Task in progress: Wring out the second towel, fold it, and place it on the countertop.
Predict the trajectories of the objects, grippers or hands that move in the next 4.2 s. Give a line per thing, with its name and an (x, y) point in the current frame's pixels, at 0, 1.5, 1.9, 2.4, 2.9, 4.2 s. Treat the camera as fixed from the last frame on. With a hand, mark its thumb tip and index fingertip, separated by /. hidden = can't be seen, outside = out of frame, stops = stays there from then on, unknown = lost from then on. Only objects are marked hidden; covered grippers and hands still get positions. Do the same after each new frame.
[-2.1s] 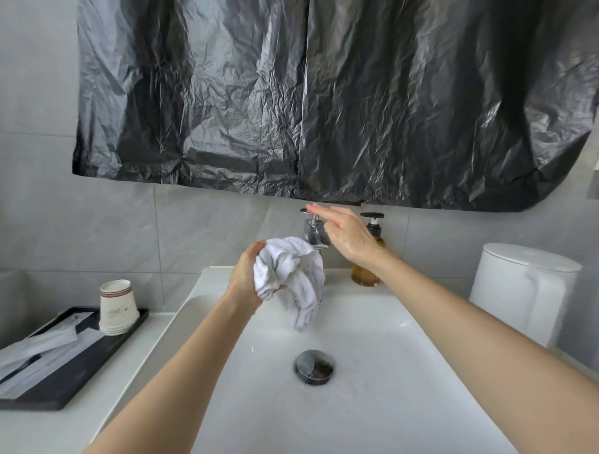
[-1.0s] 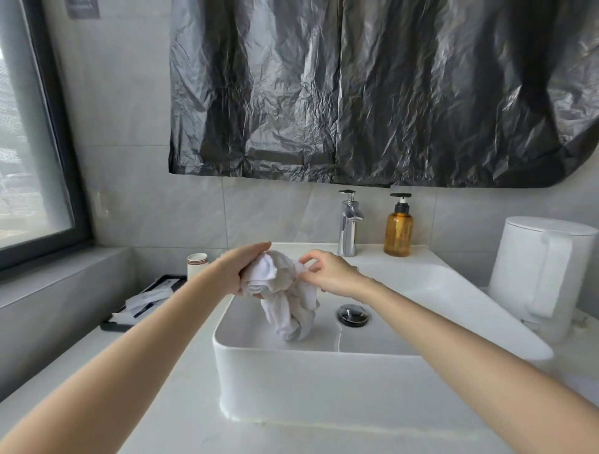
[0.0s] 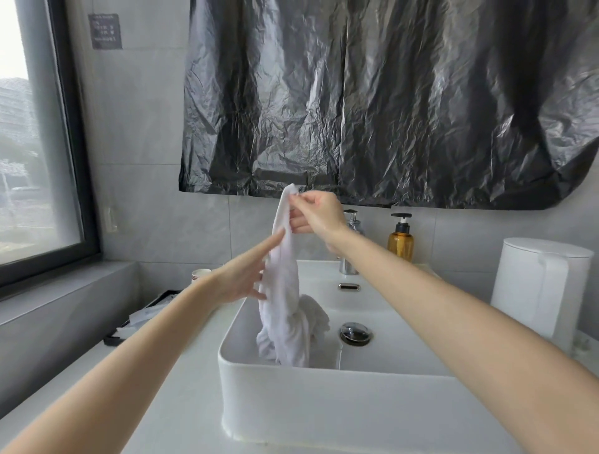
white towel with orange lettering: (285, 304) (319, 274) (329, 282) (321, 306) (333, 262) (290, 257)
left hand: (290, 235)/(287, 243) (342, 246)/(315, 193) (337, 291)/(336, 285) (334, 260)/(334, 235) (339, 273)/(325, 251) (298, 187)/(292, 175)
right hand: (289, 196)/(286, 208) (346, 188)/(345, 172) (403, 207)/(399, 191) (347, 270)/(345, 242) (342, 177)/(342, 174) (298, 213)/(300, 207)

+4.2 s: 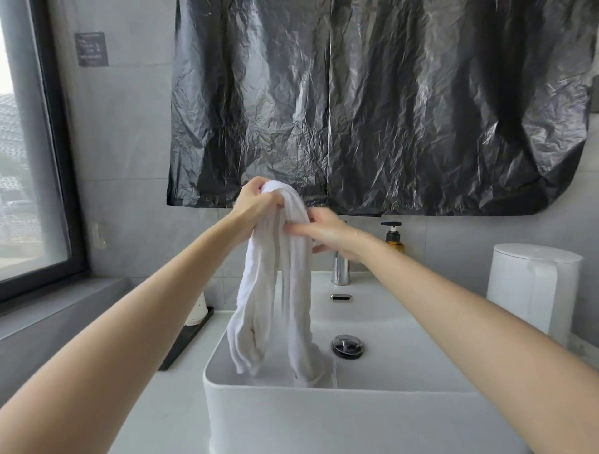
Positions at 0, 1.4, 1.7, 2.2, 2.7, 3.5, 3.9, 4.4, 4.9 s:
white towel with orange lettering: (276, 271) (360, 363) (361, 365) (369, 365) (370, 367) (359, 354) (407, 344) (399, 334) (374, 331)
left hand: (283, 200)/(277, 188) (407, 343)/(396, 311) (404, 343)/(394, 318) (405, 343)/(392, 330) (417, 352)/(394, 325) (398, 336)/(394, 331) (399, 344)/(396, 313) (396, 365)/(383, 331) (388, 298)/(399, 299)
right hand: (283, 227)/(285, 220) (412, 299)/(412, 316) (410, 316)/(408, 333) (404, 297)/(411, 318) (417, 320)/(417, 323) (387, 285)/(399, 304) (412, 315)/(424, 332) (406, 310)/(415, 329) (392, 278)/(382, 260)

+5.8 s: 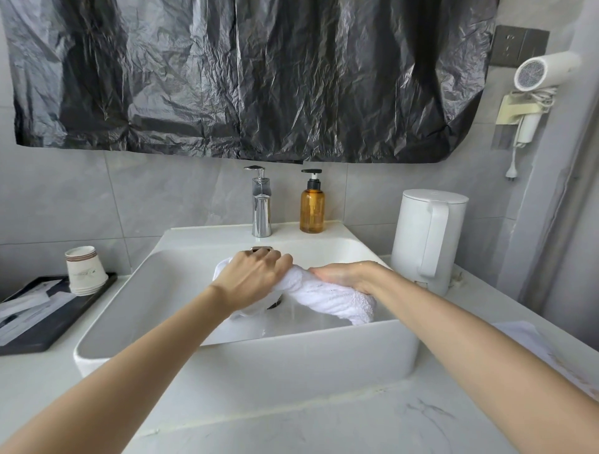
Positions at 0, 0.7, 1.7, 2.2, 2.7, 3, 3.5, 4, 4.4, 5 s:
white towel with orange lettering: (299, 286) (259, 287) (289, 282) (297, 245) (339, 257) (325, 258) (326, 271) (323, 266) (321, 268) (325, 284)
left hand: (254, 275)/(270, 267) (279, 262)/(265, 262) (258, 289)/(262, 268) (294, 278)/(261, 239) (294, 264)/(296, 259) (324, 266)/(319, 265) (304, 264)/(303, 246) (316, 278)/(307, 272) (317, 289)/(315, 284) (306, 277)/(301, 265)
right hand: (303, 277)/(311, 294) (284, 287)/(288, 235) (289, 261)/(287, 283) (301, 215)/(300, 232) (350, 255)/(385, 261) (347, 282)/(330, 222) (338, 289)/(345, 276) (336, 277)/(340, 267) (330, 278)/(345, 271) (329, 307)/(337, 300)

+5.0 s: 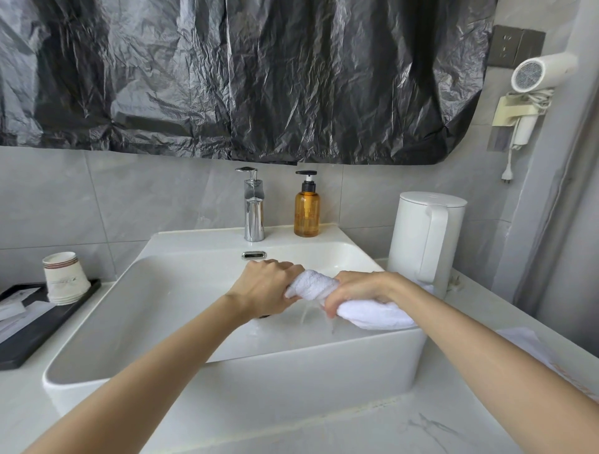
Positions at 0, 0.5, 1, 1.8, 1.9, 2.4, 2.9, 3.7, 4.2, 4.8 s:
white towel with orange lettering: (321, 292) (313, 279) (327, 278) (343, 293) (345, 292) (346, 296) (349, 288) (557, 249) (529, 297) (552, 378)
left hand: (301, 285)/(295, 272) (317, 296)/(298, 265) (312, 302)/(295, 273) (302, 291)/(302, 270) (306, 308)/(306, 277) (299, 281)/(298, 264) (306, 288)/(302, 252) (499, 151)/(491, 172) (505, 173)/(497, 175) (508, 284)/(531, 284)
right hand: (326, 318)/(333, 309) (320, 278)/(317, 262) (352, 258)/(338, 257) (336, 308)/(338, 299) (336, 303)/(335, 296) (331, 304)/(337, 298) (317, 280)/(326, 267) (569, 127)/(538, 161) outside outside

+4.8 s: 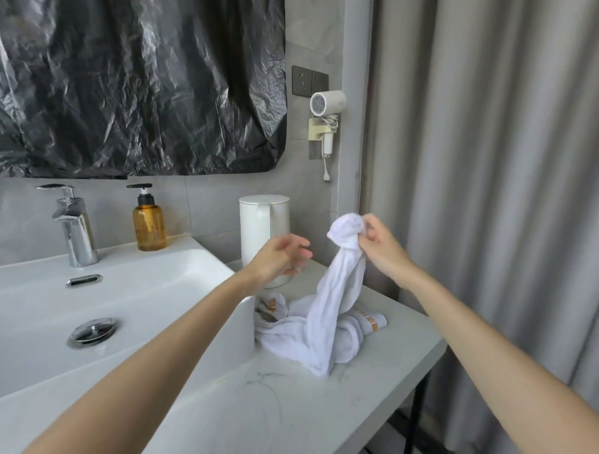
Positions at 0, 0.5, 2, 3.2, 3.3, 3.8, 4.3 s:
white towel with orange lettering: (328, 309) (386, 308) (362, 283) (322, 342) (317, 341) (315, 347) (336, 315)
left hand: (295, 253)/(309, 250) (323, 344)/(315, 343) (317, 246)/(310, 238) (289, 310)/(279, 288) (285, 313)/(274, 289) (283, 356)/(286, 352) (262, 221)/(266, 228)
right hand: (356, 237)/(354, 234) (409, 223)/(407, 217) (388, 194)/(377, 186) (385, 302)/(366, 305) (379, 315)/(361, 316) (358, 354)/(345, 357) (358, 241)/(359, 238)

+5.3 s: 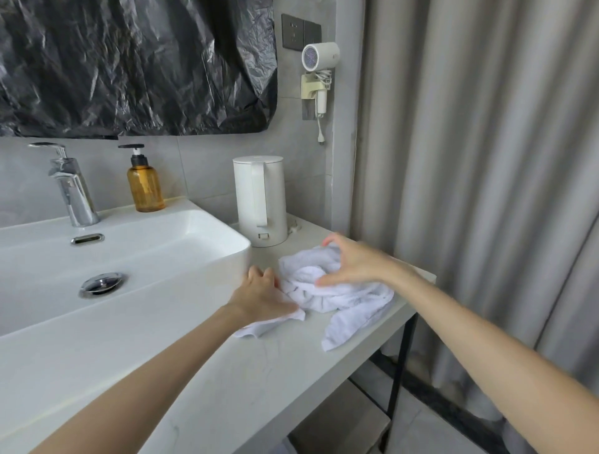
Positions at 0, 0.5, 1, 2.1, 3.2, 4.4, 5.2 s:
white towel with orange lettering: (328, 295) (331, 260) (330, 277) (324, 242) (329, 250) (323, 289) (327, 285)
left hand: (302, 311)/(278, 283) (272, 282)/(276, 247) (289, 249)/(273, 261) (284, 204)/(284, 187) (286, 246)/(285, 247) (312, 258)/(296, 236) (296, 252)/(293, 256)
right hand: (315, 282)/(323, 251) (371, 160)/(365, 167) (349, 202)/(343, 196) (358, 125)/(349, 117) (395, 160)/(384, 144) (317, 237)/(323, 238) (325, 234)/(323, 223)

